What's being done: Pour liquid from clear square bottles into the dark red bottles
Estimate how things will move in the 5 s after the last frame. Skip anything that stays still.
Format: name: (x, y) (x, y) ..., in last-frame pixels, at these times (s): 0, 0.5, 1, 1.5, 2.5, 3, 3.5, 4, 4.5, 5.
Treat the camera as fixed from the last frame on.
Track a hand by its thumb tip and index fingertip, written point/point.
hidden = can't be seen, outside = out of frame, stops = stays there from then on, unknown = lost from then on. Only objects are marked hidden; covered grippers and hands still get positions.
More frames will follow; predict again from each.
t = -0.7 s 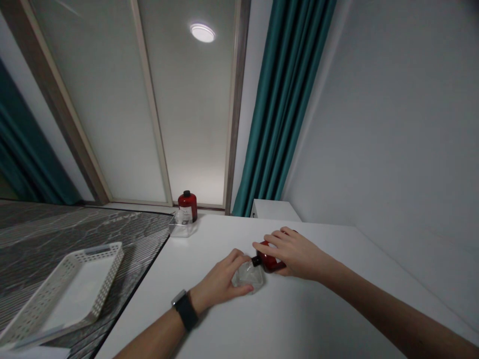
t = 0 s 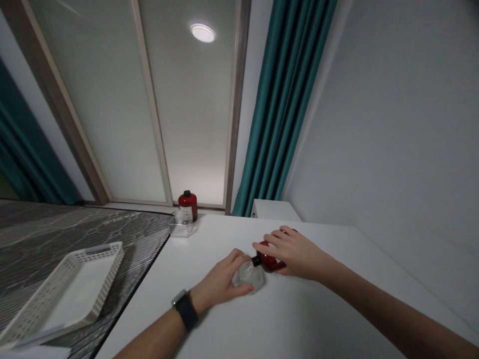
dark red bottle: (272, 254) (272, 255) (271, 255) (270, 247) (274, 251) (277, 253) (254, 233) (250, 233) stops
left hand: (251, 289)/(254, 265) (251, 288)/(254, 263) (249, 287)/(251, 255) (248, 287)/(250, 257) (250, 283)/(251, 257) (249, 286)/(249, 254) (241, 268)/(241, 254) (241, 272)/(241, 255) (242, 277)/(239, 258) (240, 273)/(240, 257)
right hand: (272, 267)/(255, 248) (271, 268)/(255, 247) (269, 270)/(254, 240) (265, 260)/(270, 227) unknown

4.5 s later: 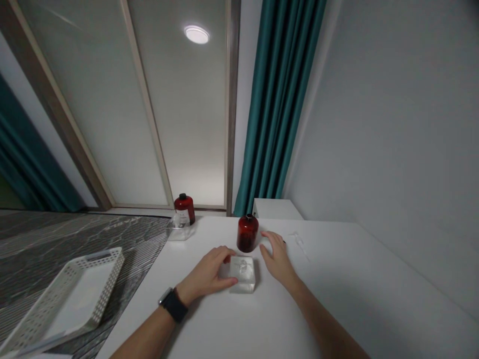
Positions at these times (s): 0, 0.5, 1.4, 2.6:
white pump head with tube: (297, 240) (297, 240) (296, 238) (270, 238)
right hand: (262, 244)/(260, 233) (272, 243)/(267, 234) (296, 241)/(298, 237) (269, 241)/(270, 237)

